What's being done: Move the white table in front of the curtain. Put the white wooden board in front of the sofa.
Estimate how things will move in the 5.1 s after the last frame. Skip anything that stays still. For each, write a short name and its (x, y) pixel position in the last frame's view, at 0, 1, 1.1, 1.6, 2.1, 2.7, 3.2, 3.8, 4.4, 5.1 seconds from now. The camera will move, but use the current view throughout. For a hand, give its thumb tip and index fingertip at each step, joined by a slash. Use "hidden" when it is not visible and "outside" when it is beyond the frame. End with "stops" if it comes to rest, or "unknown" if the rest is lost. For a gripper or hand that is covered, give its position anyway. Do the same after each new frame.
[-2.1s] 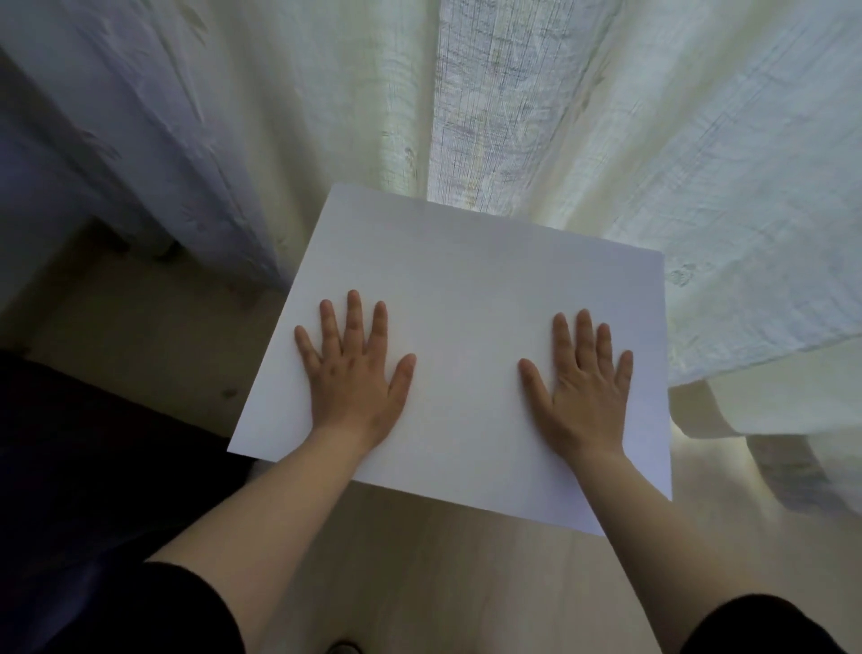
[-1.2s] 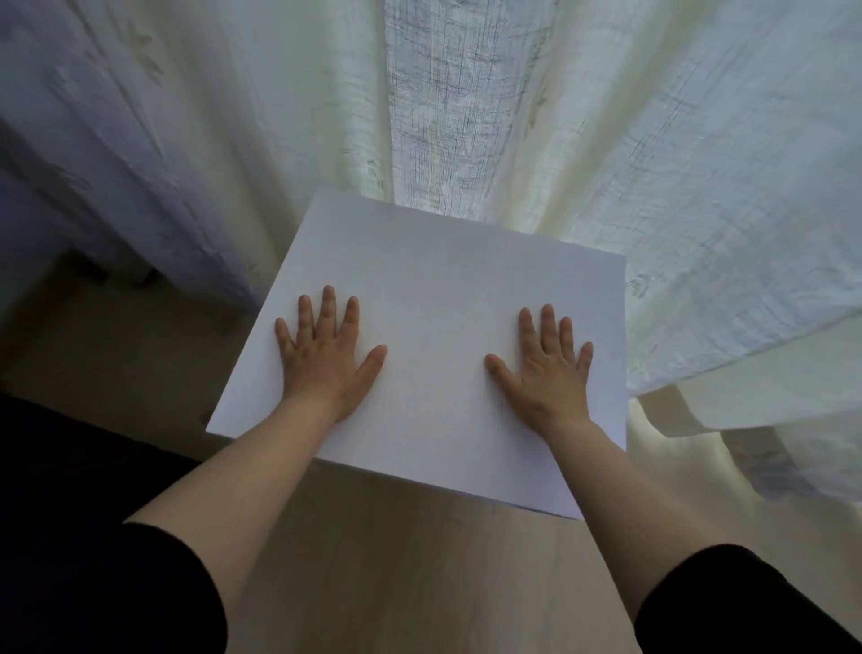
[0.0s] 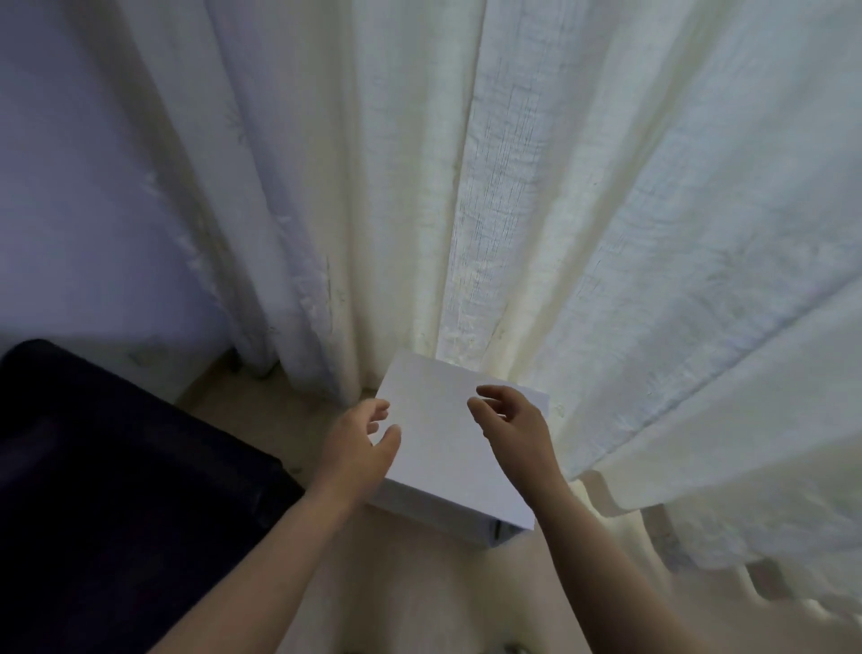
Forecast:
left hand: (396, 421)/(388, 395) outside outside unknown
right hand: (474, 398)/(475, 386) outside outside unknown

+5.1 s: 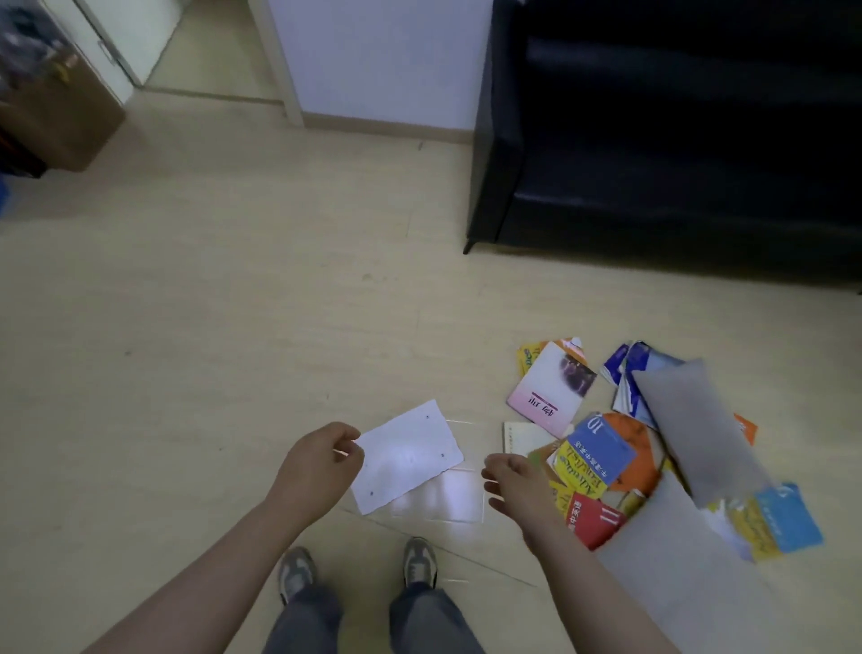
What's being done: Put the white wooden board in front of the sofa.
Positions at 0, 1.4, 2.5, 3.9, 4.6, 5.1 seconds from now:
small white wooden board stool: (401, 456) (399, 454) (431, 451) outside hidden hidden
left hand: (352, 443)/(359, 433) (399, 424)/(389, 415) (422, 410)/(402, 419) outside unknown
right hand: (488, 461)/(483, 466) (426, 459)/(420, 471) (476, 458)/(473, 471) unknown

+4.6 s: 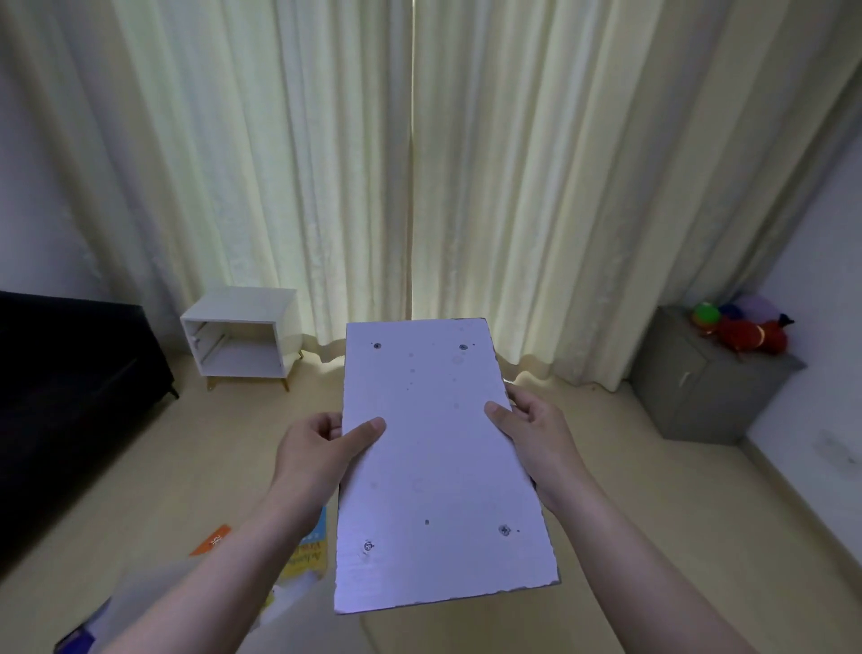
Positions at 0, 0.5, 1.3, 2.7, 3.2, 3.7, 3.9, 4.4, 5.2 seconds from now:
small white wooden board stool: (434, 456) (485, 367) (421, 285) (298, 254) (249, 274) (191, 292) (184, 306) (163, 368) (168, 437)
left hand: (387, 424)/(354, 441) (459, 336)/(428, 360) (397, 275)/(389, 285) (282, 255)/(277, 264) (233, 270)/(231, 283) (171, 295)/(167, 300) (165, 311)/(163, 315) (146, 377)/(149, 378) (152, 448)/(150, 453)
right hand: (488, 407)/(474, 386) (522, 334)/(513, 322) (437, 266)/(430, 258) (297, 241)/(290, 235) (246, 263)/(239, 264) (193, 280)/(189, 281) (183, 294)/(180, 296) (165, 356)/(163, 355) (169, 423)/(170, 422)

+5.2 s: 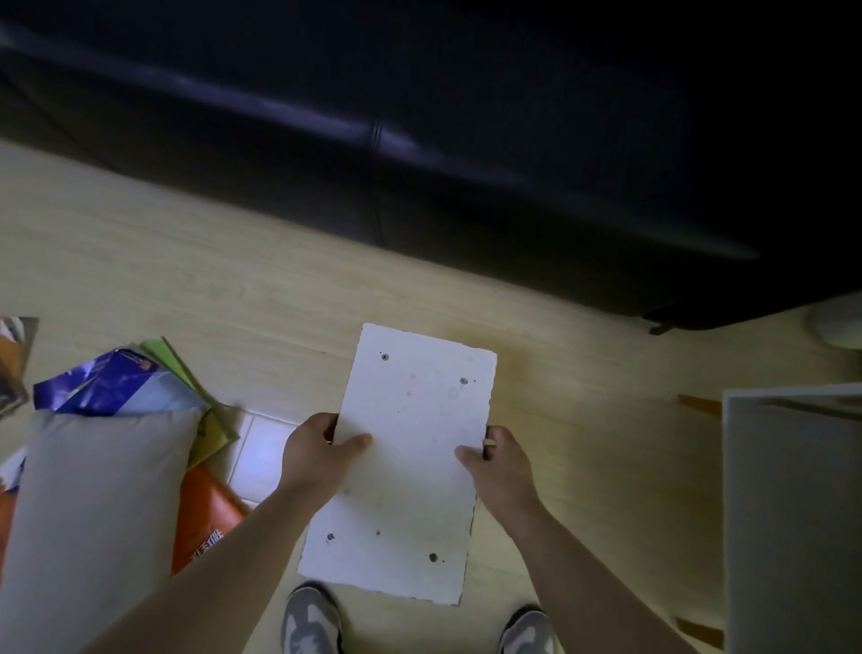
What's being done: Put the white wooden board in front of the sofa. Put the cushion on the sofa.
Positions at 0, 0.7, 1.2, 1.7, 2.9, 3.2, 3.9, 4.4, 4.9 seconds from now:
small white wooden board stool: (407, 458) (403, 441) stops
rectangular beige cushion: (94, 526) (94, 526) (94, 526) (94, 526) (94, 526) (94, 526) (94, 526) (94, 526) (89, 580)
left hand: (363, 432)/(354, 426) (361, 433)/(332, 413) (283, 587)/(278, 534) unknown
right hand: (459, 446)/(471, 437) (458, 444)/(490, 421) (500, 603)/(526, 548) unknown

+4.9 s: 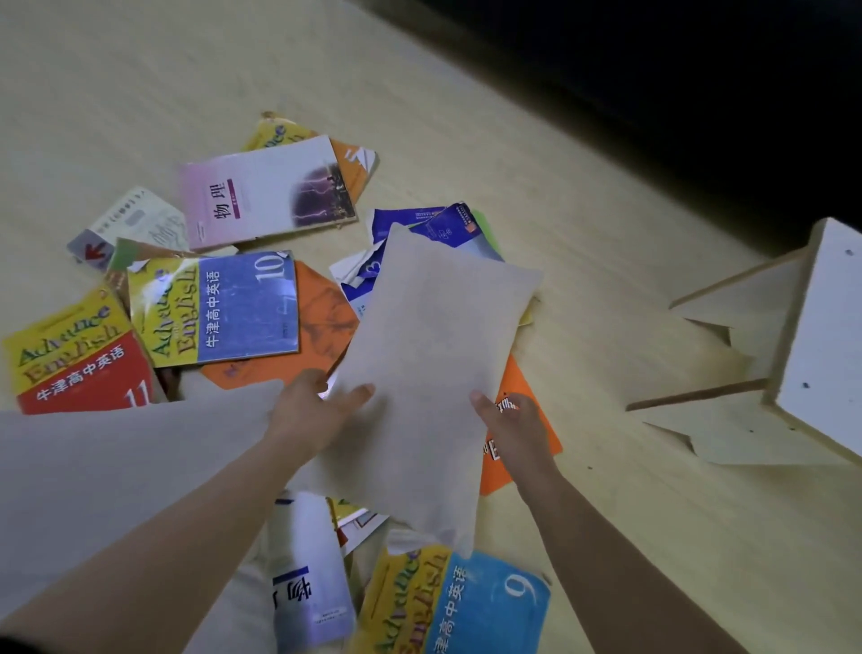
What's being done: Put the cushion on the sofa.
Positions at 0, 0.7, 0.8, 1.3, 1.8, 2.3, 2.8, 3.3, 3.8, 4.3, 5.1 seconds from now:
rectangular beige cushion: (418, 384) (432, 408) (443, 426) outside hidden hidden hidden hidden hidden hidden hidden
left hand: (371, 381)/(334, 383) (398, 361)/(359, 357) (401, 372)/(354, 379) unknown
right hand: (475, 392)/(503, 393) (471, 376)/(492, 373) (484, 391)/(509, 386) unknown

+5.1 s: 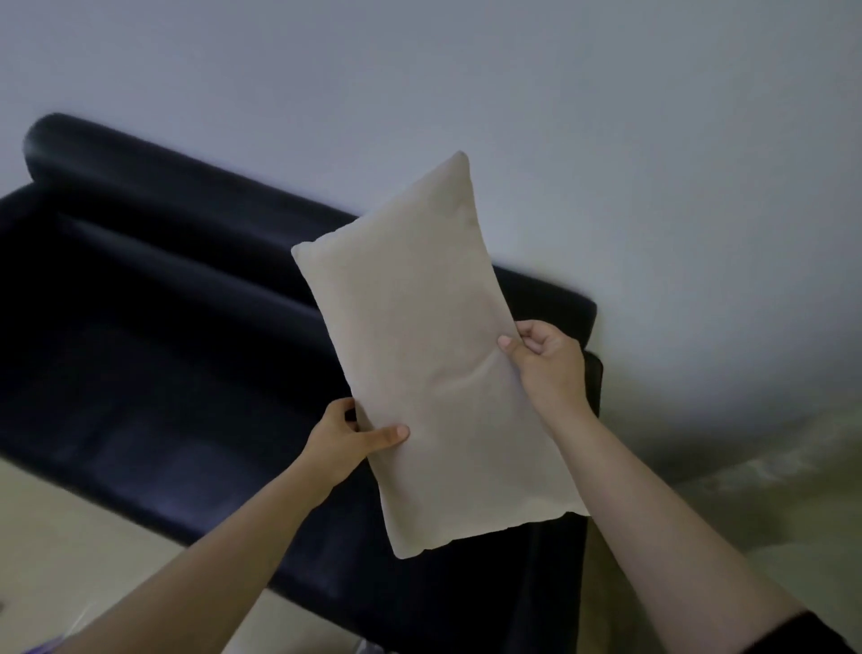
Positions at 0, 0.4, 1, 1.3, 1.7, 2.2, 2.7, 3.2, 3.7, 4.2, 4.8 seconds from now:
rectangular beige cushion: (431, 364) (415, 388) (435, 419) (436, 419) (434, 424) (435, 415) stops
left hand: (411, 431)/(363, 398) (414, 436)/(386, 419) (416, 417)/(407, 416) (419, 417)/(404, 413) (423, 414)/(406, 412) (415, 415)/(407, 414) (400, 426)/(397, 415) (398, 516)/(399, 502) outside outside unknown
right hand: (501, 334)/(500, 331) (459, 352)/(451, 348) (444, 388)/(438, 390) (446, 394)/(441, 392) (455, 398)/(448, 390) (462, 398)/(458, 385) (463, 414)/(463, 401) (477, 521)/(481, 500) outside outside outside

